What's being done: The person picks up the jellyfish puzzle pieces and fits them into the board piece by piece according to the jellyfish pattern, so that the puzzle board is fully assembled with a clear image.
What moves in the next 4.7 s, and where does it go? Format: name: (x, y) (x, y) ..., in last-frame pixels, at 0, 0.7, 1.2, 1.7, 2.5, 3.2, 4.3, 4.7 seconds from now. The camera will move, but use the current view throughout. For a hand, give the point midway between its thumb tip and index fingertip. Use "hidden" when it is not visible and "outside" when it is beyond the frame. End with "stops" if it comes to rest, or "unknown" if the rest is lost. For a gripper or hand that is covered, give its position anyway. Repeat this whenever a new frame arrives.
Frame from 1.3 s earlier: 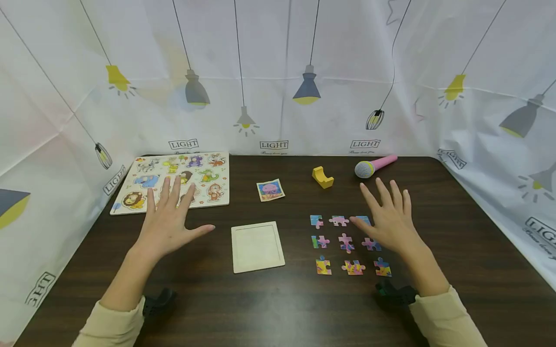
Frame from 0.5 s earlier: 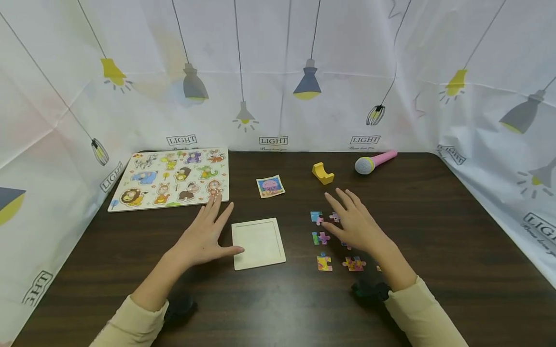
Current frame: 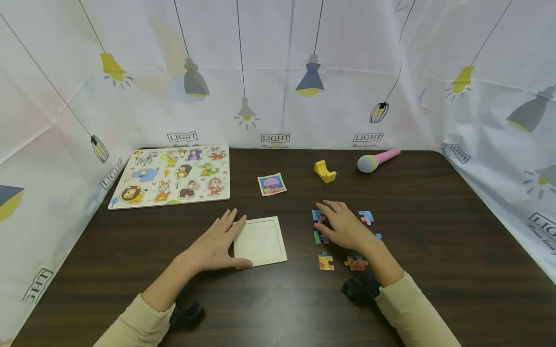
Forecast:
blue corner jigsaw piece with pink tab: (317, 215) (317, 215) (317, 215) (319, 217) (315, 215) (288, 214) (252, 230) (250, 231)
left hand: (259, 236) (254, 241) (251, 241) (256, 243) (256, 235) (250, 229) unknown
right hand: (325, 213) (325, 214) (325, 214) (327, 216) (324, 209) (299, 209) (265, 224) (261, 225)

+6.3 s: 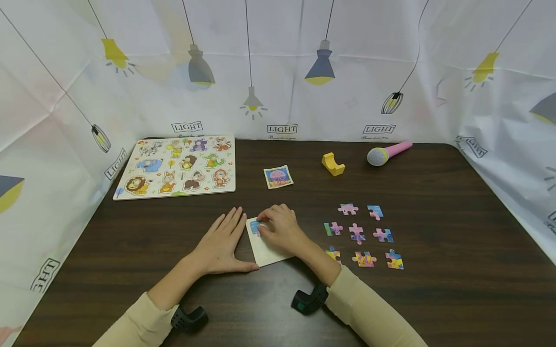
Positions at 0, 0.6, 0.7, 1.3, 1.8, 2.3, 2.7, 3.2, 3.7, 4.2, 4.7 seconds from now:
right hand: (268, 224) (267, 223) (267, 222) (268, 220) (290, 215) (326, 202) (350, 197) (356, 205) (357, 207) (357, 206) (354, 202)

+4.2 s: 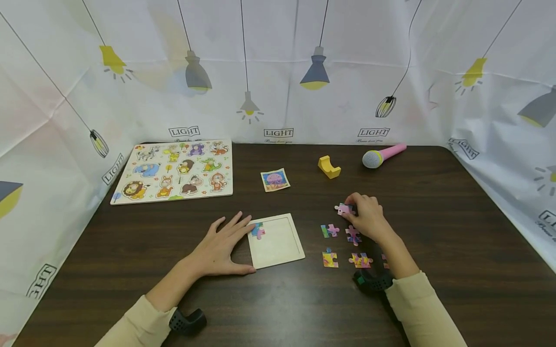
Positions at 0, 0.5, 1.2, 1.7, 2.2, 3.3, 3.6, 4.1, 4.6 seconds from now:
pink jigsaw piece with jellyfish head: (344, 209) (340, 205) (322, 203) (295, 211) (273, 218) (268, 225) stops
right hand: (352, 207) (350, 203) (332, 201) (307, 204) (286, 213) (282, 221) stops

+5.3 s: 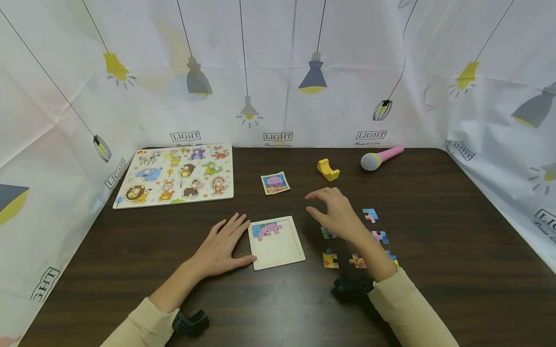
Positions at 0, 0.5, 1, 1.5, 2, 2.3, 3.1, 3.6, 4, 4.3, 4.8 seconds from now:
blue and pink corner jigsaw piece: (370, 214) (370, 214) (370, 214) (370, 214) (371, 214) (373, 215) (373, 217) (378, 215) (374, 206) (365, 202) (335, 208)
right hand: (316, 204) (356, 203) (376, 205) (381, 209) (378, 211) (380, 212) (376, 215) (380, 212) (381, 201) (370, 198) (341, 206)

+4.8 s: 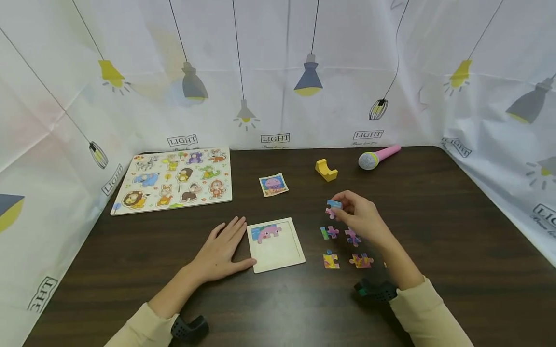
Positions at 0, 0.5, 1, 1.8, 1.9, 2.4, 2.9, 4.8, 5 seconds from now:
blue and pink corner jigsaw piece: (334, 208) (302, 220) (285, 225) stops
right hand: (340, 206) (310, 215) (294, 220) (290, 223) (289, 224) (290, 224) (292, 224) (338, 228) (338, 229)

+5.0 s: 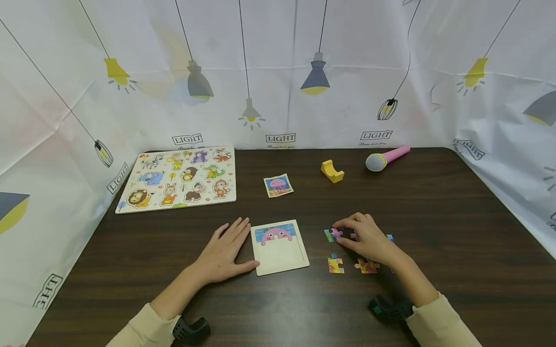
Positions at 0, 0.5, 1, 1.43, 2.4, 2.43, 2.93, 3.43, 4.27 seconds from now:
green and pink edge jigsaw piece: (333, 234) (334, 234) (334, 233) (328, 232) (290, 230) (288, 230) (274, 232) (266, 241) (267, 246)
right hand: (343, 232) (344, 233) (344, 232) (339, 228) (303, 227) (301, 227) (287, 229) (279, 237) (278, 238)

